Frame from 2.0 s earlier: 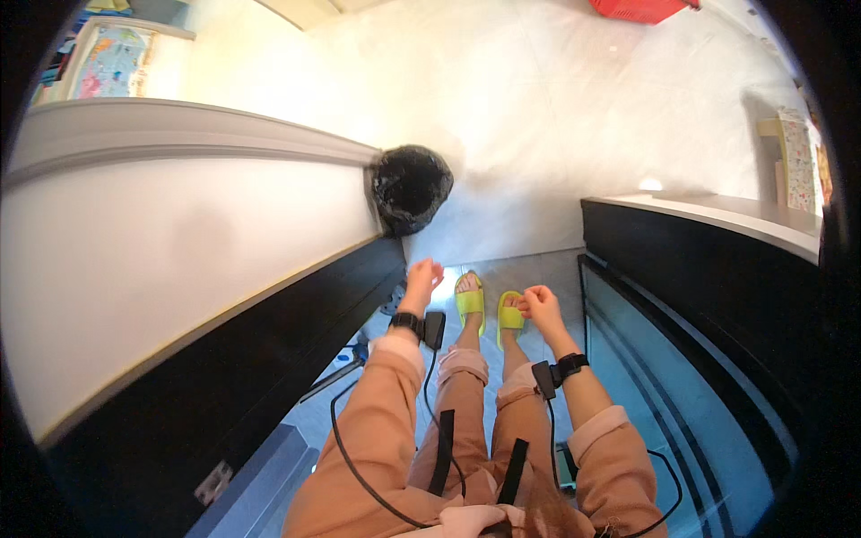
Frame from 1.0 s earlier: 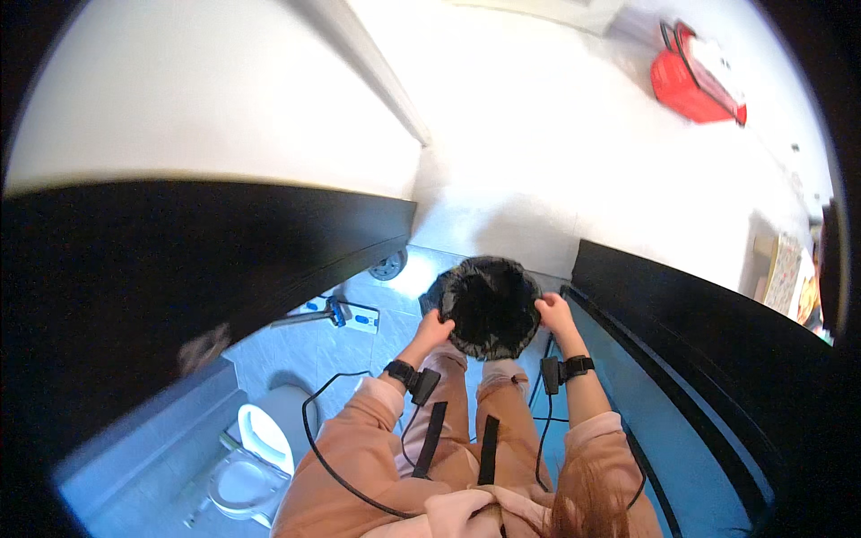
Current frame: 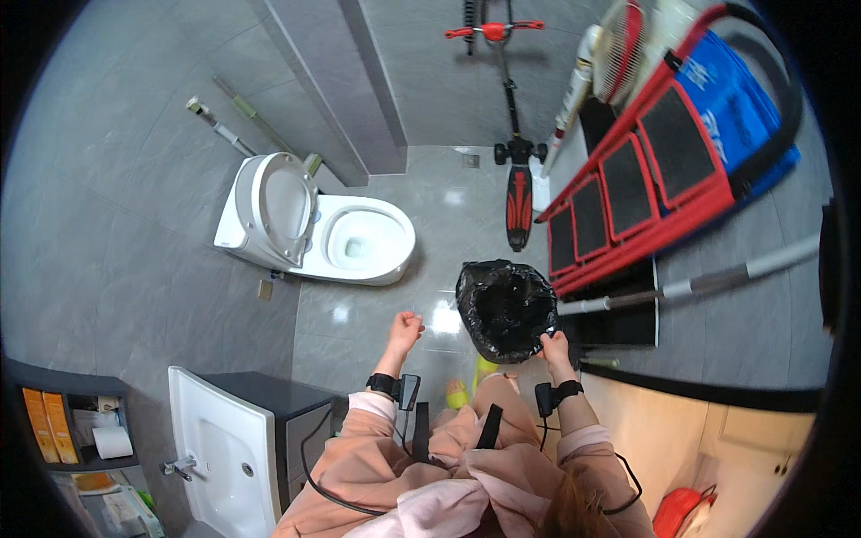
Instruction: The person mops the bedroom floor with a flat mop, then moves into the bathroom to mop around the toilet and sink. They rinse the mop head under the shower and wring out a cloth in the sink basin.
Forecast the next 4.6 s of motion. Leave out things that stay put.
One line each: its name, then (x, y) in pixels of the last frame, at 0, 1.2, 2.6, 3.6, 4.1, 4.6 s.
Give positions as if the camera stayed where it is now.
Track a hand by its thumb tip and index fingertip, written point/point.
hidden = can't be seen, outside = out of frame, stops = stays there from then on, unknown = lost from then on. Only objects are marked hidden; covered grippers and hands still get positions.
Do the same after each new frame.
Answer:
trash bin with black liner: (507, 311) (402, 191) (377, 204) stops
flat mop with silver handle: (639, 297) (375, 183) (608, 322) (615, 429) (611, 479) outside
left hand: (420, 315)/(413, 314) (366, 243)/(362, 245) (395, 209)/(389, 202) (515, 326)/(517, 309) (571, 340)/(573, 324) (651, 469)/(659, 461)
right hand: (541, 334)/(545, 336) (422, 201)/(428, 203) (498, 219)/(502, 219) (671, 339)/(673, 341) (645, 512)/(634, 508) outside

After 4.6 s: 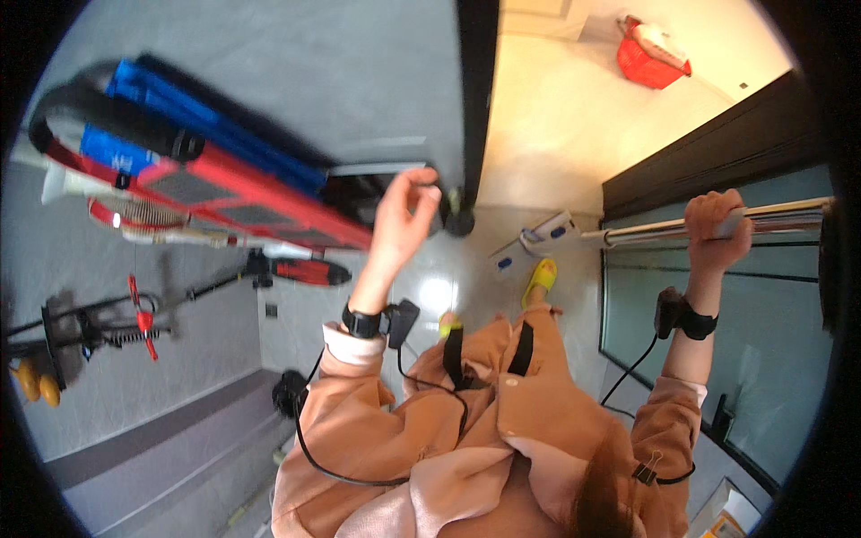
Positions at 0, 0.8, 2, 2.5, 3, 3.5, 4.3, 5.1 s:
flat mop with silver handle: (632, 235) (660, 15) outside outside outside outside outside outside
left hand: (438, 193)/(433, 176) outside outside outside outside outside outside outside
right hand: (749, 224)/(719, 221) outside/(663, 2) outside outside outside outside outside outside

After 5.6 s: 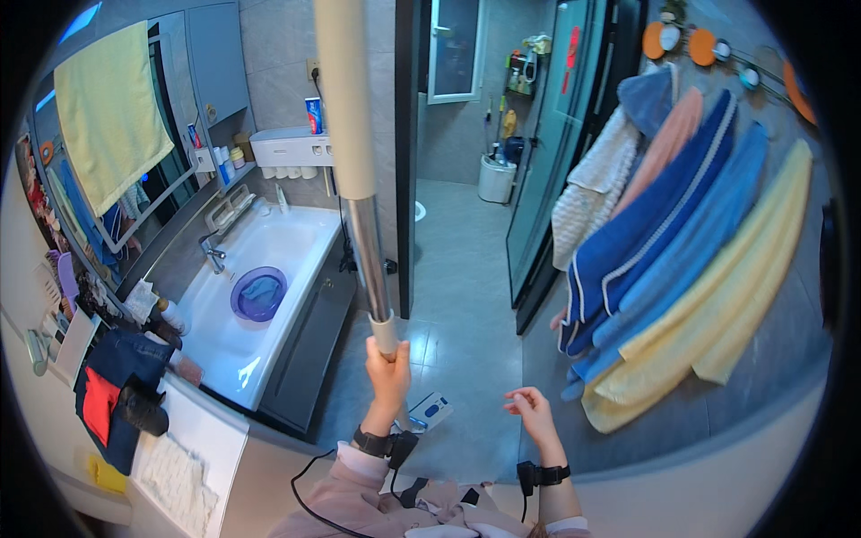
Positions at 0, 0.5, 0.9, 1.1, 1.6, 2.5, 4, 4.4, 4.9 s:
flat mop with silver handle: (383, 336) (438, 220) (457, 180) (457, 156) (433, 123) (393, 117) (369, 138) stops
left hand: (406, 341)/(393, 342) (455, 225)/(442, 227) (468, 183)/(461, 182) (468, 160)/(462, 159) (441, 122)/(436, 124) (399, 116)/(392, 116) (372, 123)/(371, 125) (359, 113)/(362, 118) (364, 112)/(366, 118)
right hand: (517, 395)/(513, 394) (511, 270)/(508, 272) (493, 205)/(491, 206) (503, 185)/(501, 186) (488, 149)/(487, 151) (428, 115)/(429, 117) (369, 150)/(369, 151) (361, 149)/(363, 151) (361, 146)/(363, 148)

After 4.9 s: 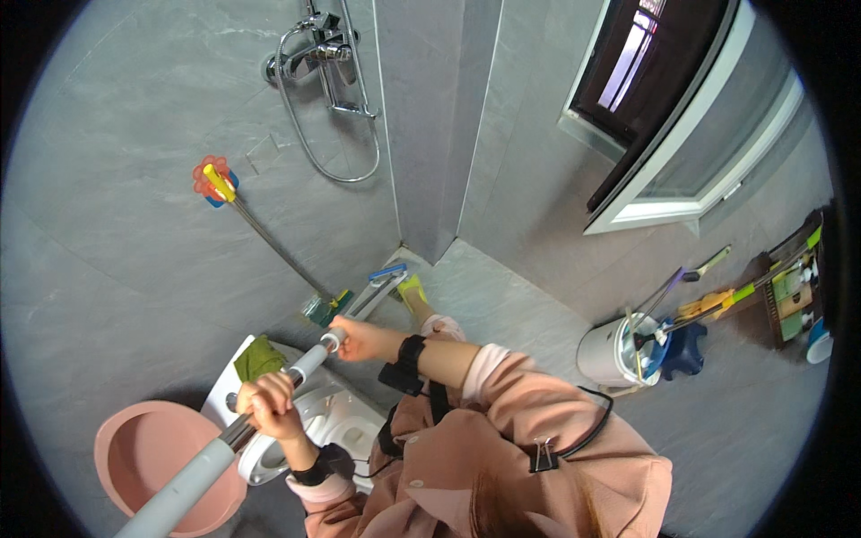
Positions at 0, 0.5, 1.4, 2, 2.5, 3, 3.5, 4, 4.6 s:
flat mop with silver handle: (304, 369) (307, 363) (317, 309) (322, 294) (331, 286) (336, 281) (344, 296) (347, 328) (350, 311)
left hand: (253, 394)/(268, 404) (260, 383)/(274, 392) (280, 330)/(290, 344) (283, 313)/(294, 328) (296, 304)/(305, 321) (310, 302)/(312, 321) (330, 325)/(325, 339) (344, 318)/(335, 322) (337, 310)/(340, 321)
right hand: (329, 321)/(332, 331) (327, 329)/(330, 345) (334, 79)/(350, 52) (335, 83)/(351, 62) (346, 79)/(350, 55) (349, 70)/(352, 55) (354, 88)/(364, 68) (367, 292)/(360, 303) (352, 304)/(350, 309)

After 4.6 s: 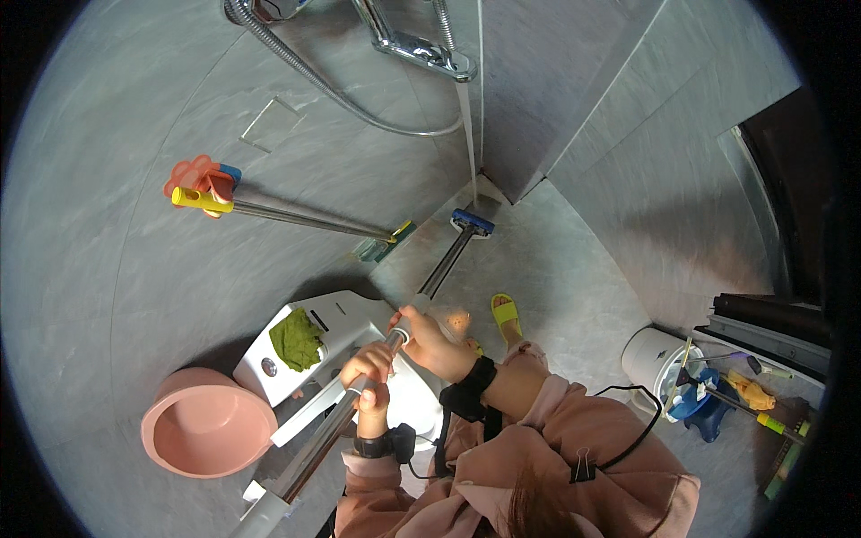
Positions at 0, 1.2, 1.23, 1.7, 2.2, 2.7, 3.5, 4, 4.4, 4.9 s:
flat mop with silver handle: (394, 343) (407, 316) (407, 319) (402, 337) (410, 319) (378, 349) (364, 333) (355, 353) (363, 354) (373, 324)
left hand: (371, 390)/(376, 379) (349, 388)/(361, 379) (351, 391)/(363, 381) (376, 401)/(378, 390) (352, 398)/(361, 392) (365, 387)/(370, 376) (350, 352)/(346, 339) (367, 359)/(360, 343) (373, 362)/(365, 346) (364, 341)/(357, 327)
right hand: (402, 308)/(398, 315) (440, 258)/(439, 261) (438, 261)/(437, 265) (418, 292)/(414, 299) (454, 244)/(449, 249) (408, 292)/(396, 304) (438, 28)/outside (434, 19)/outside (393, 5)/outside outside

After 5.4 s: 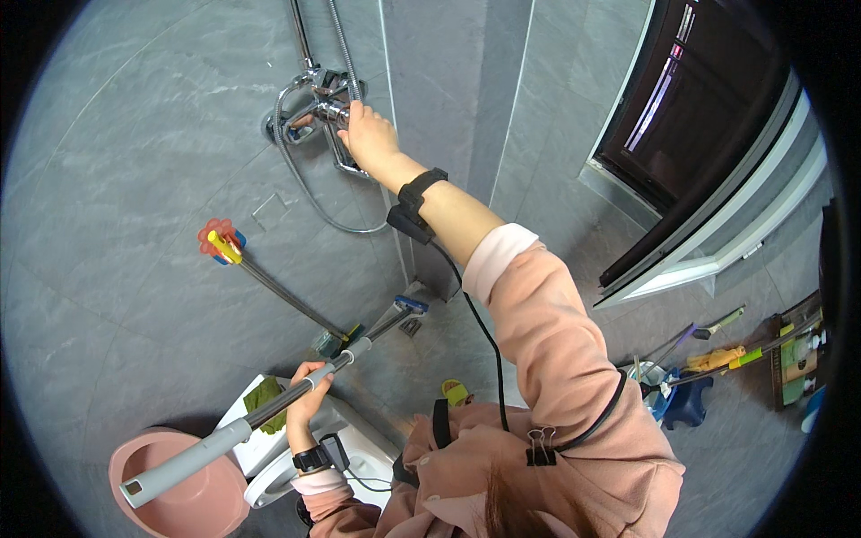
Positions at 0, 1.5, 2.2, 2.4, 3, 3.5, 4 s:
flat mop with silver handle: (336, 364) (321, 394) (335, 387) (353, 384) (351, 376) (357, 399) (372, 452)
left hand: (331, 375)/(325, 367) (332, 398)/(323, 385) (327, 378)/(324, 393) (336, 370)/(331, 385) (326, 353)/(325, 366) (323, 404)/(326, 418) outside
right hand: (340, 134)/(356, 112) (334, 121)/(364, 113) (354, 357)/(346, 373) (372, 355)/(369, 361) (378, 350)/(375, 356) (374, 362)/(373, 368) (389, 357)/(392, 363)

